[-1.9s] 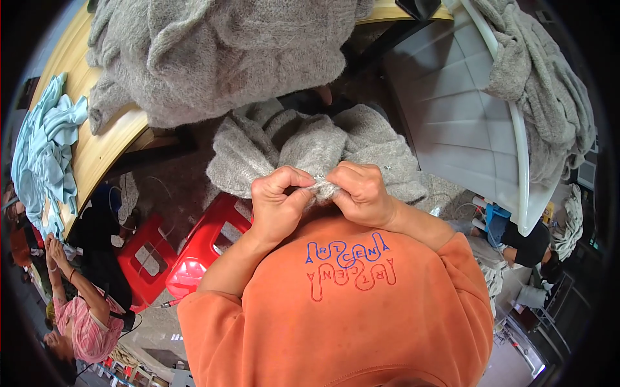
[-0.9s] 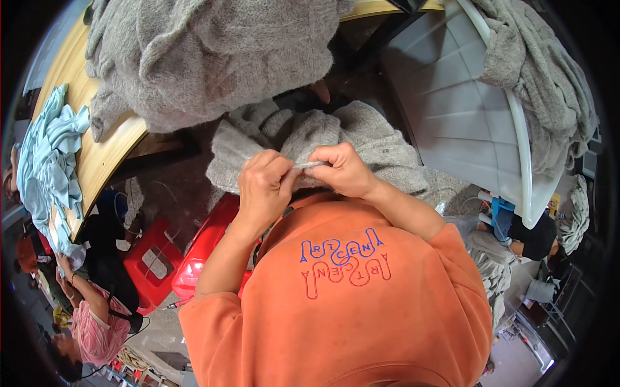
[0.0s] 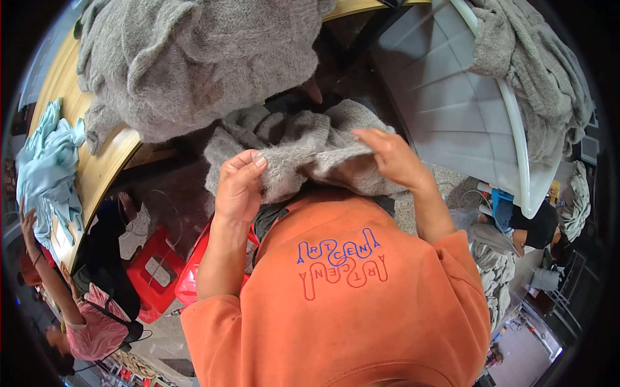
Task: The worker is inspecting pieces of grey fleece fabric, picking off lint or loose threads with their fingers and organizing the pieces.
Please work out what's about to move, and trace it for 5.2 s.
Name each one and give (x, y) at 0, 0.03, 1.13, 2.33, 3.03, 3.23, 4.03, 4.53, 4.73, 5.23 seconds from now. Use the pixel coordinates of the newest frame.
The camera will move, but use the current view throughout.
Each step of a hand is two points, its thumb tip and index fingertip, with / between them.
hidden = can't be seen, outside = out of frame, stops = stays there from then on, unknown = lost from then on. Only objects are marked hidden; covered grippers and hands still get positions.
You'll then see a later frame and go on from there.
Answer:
grey fuzzy knit sweater: (305, 150) (304, 150) (301, 140) (297, 143) (307, 143) (314, 139) (312, 146) (340, 148) (367, 148) (371, 150)
left hand: (263, 159)/(268, 159) (263, 158)/(268, 157) (297, 177)/(298, 168) (293, 172)/(295, 169) (295, 174)/(290, 173) (295, 181)/(291, 188) (290, 171)/(290, 173) (293, 179)/(290, 189) (288, 178)/(287, 182) (278, 178)/(282, 171)
right hand: (378, 147)/(359, 131) (381, 145)/(363, 129) (307, 171)/(305, 170) (310, 172)/(315, 169) (304, 194)/(304, 182) (305, 187)/(310, 184) (357, 184)/(343, 177) (313, 206)/(314, 200) (300, 197)/(308, 192) (296, 185)/(296, 175)

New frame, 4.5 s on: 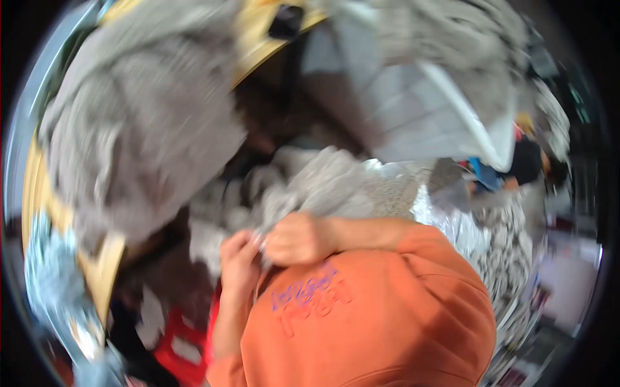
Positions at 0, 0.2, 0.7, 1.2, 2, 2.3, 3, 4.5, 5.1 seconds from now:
grey fuzzy knit sweater: (286, 198) (299, 187) (302, 186) (272, 193) (269, 196) (268, 193) (266, 196) (283, 183) outside
left hand: (257, 239)/(258, 248) (253, 239)/(253, 243) (245, 242)/(247, 235) (257, 233)/(258, 232) (258, 230)/(256, 228) (254, 230)/(250, 232) (256, 239)/(257, 239) (263, 212)/(258, 197) unknown
right hand: (280, 256)/(278, 252) (267, 252)/(272, 246) (261, 244)/(257, 236) (273, 235)/(280, 231) (279, 231)/(278, 228) (273, 232)/(274, 227) (276, 233)/(276, 229) (298, 230)/(279, 214) (342, 197)/(335, 195)

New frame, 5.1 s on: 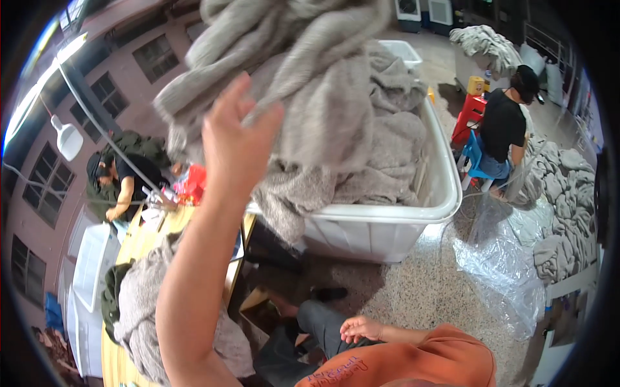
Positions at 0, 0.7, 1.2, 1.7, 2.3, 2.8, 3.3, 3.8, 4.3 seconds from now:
grey fuzzy knit sweater: (291, 77) (293, 175) stops
grey fuzzy knit sweater: (145, 295) (145, 295) (75, 316) hidden (247, 370) (294, 370) (303, 364) (288, 375) (289, 365)
left hand: (279, 107)/(246, 82) (152, 316)/(129, 300) (32, 293)/(30, 289) outside outside outside (274, 366)/(274, 362) outside outside/(281, 383)
right hand: (344, 333)/(341, 334) (341, 341)/(340, 341) (332, 352)/(332, 350) outside/(271, 380) (349, 297)/(329, 279) (324, 341)/(326, 341) (319, 345)/(316, 344) (330, 307)/(322, 306) (310, 358)/(299, 354)

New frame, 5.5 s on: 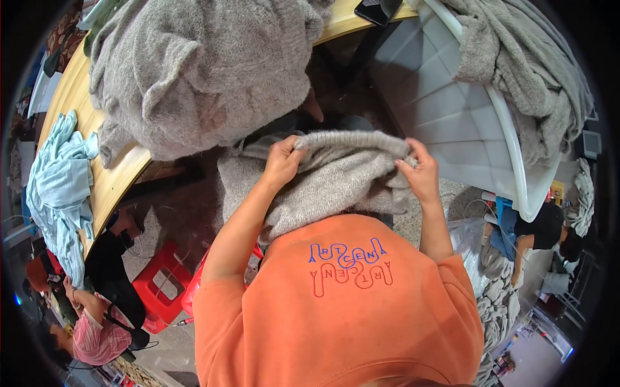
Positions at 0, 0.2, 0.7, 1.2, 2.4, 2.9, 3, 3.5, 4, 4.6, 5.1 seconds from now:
grey fuzzy knit sweater: (320, 182) (300, 173) (301, 167) (317, 169) (299, 163) (294, 163) (293, 165) (294, 163) (315, 165) (297, 159) (300, 160)
left hand: (311, 151)/(312, 148) (331, 175)/(331, 169) (329, 186)/(331, 187) (247, 147)/(249, 134) (318, 188)/(317, 184) (306, 188)/(310, 185) (308, 189)/(311, 187) (305, 187)/(312, 179) (314, 162)/(314, 157) (320, 176)/(319, 176) (316, 184)/(315, 186)
right hand: (400, 164)/(405, 146) (360, 179)/(358, 150) (334, 175)/(334, 170) (365, 177)/(359, 163) (330, 197)/(329, 192) (331, 191)/(318, 185) (334, 193)/(320, 187) (329, 180)/(330, 176) (385, 158)/(380, 146) (324, 186)/(325, 182) (321, 188)/(321, 189)

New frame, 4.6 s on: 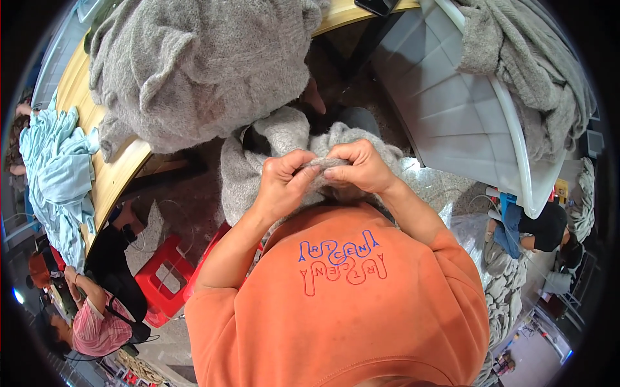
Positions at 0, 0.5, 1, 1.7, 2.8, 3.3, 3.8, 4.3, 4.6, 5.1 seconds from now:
grey fuzzy knit sweater: (295, 150) (300, 151) (312, 155) (308, 159) (308, 164) (307, 154) (299, 158) stops
left hand: (319, 167)/(318, 167) (316, 176)/(315, 177) (307, 181)/(310, 180) (305, 182)/(308, 181) (283, 168)/(285, 170) (316, 176)/(319, 179) (306, 182)/(306, 174) (301, 179)/(304, 176) (304, 180)/(303, 177) (305, 182)/(309, 179)
right hand: (324, 177)/(325, 173) (320, 179)/(321, 181) (311, 191)/(320, 190) (323, 188)/(327, 163) (362, 161)/(357, 150) (333, 194)/(332, 188) (324, 178)/(320, 176) (333, 184)/(314, 173) (334, 189)/(320, 177) (327, 184)/(327, 176)

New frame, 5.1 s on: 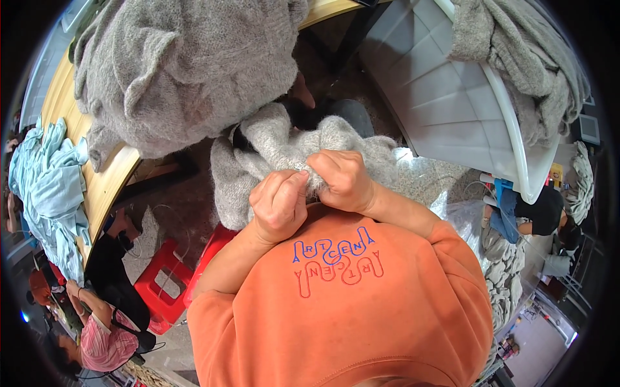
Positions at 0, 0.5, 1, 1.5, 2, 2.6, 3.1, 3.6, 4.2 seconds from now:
left hand: (299, 179)/(302, 175) (308, 184)/(309, 182) (304, 180)/(302, 181) (279, 157)/(280, 162) (304, 168)/(304, 176) (300, 184)/(300, 177) (295, 177)/(295, 175) (296, 177)/(299, 175) (315, 174)/(313, 171)
right hand: (321, 179)/(321, 171) (355, 145)/(353, 131) (318, 179)/(306, 166) (366, 152)/(357, 135) (317, 190)/(319, 184) (315, 183)/(310, 180) (317, 179)/(315, 176) (315, 176)/(313, 171) (330, 167)/(328, 157)

